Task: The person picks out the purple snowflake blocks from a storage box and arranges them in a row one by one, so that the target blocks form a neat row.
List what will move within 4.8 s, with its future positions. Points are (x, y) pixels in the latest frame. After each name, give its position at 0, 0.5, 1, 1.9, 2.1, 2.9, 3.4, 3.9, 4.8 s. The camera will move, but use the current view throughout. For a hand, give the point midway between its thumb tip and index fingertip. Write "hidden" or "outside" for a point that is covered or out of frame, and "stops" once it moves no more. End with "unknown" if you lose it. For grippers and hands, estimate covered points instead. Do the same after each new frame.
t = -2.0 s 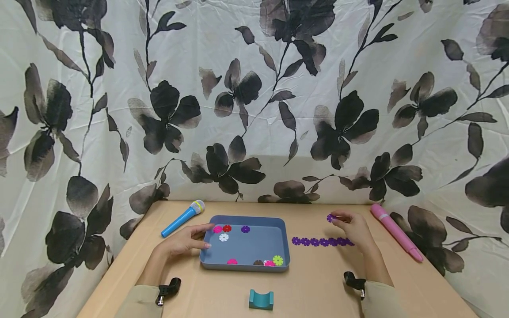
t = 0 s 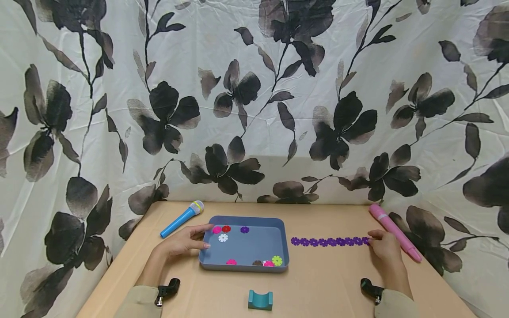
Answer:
purple snowflake block: (245, 230) (245, 230) (245, 230) (245, 230) (245, 230) (245, 230) (247, 233) (248, 237) (252, 240)
right hand: (370, 238) (358, 225) (331, 210) (283, 217) (275, 222) (250, 233) (241, 238) (246, 240) (249, 239)

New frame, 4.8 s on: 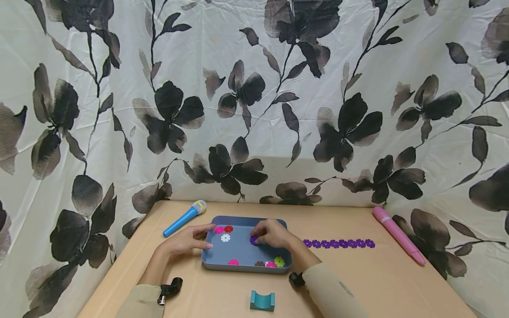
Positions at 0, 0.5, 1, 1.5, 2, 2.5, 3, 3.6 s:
purple snowflake block: (254, 240) (262, 229) (276, 227) (307, 219) (338, 218) (365, 227) (377, 238) hidden
right hand: (251, 240) (260, 231) (276, 227) (308, 218) (340, 218) (369, 228) (381, 239) unknown

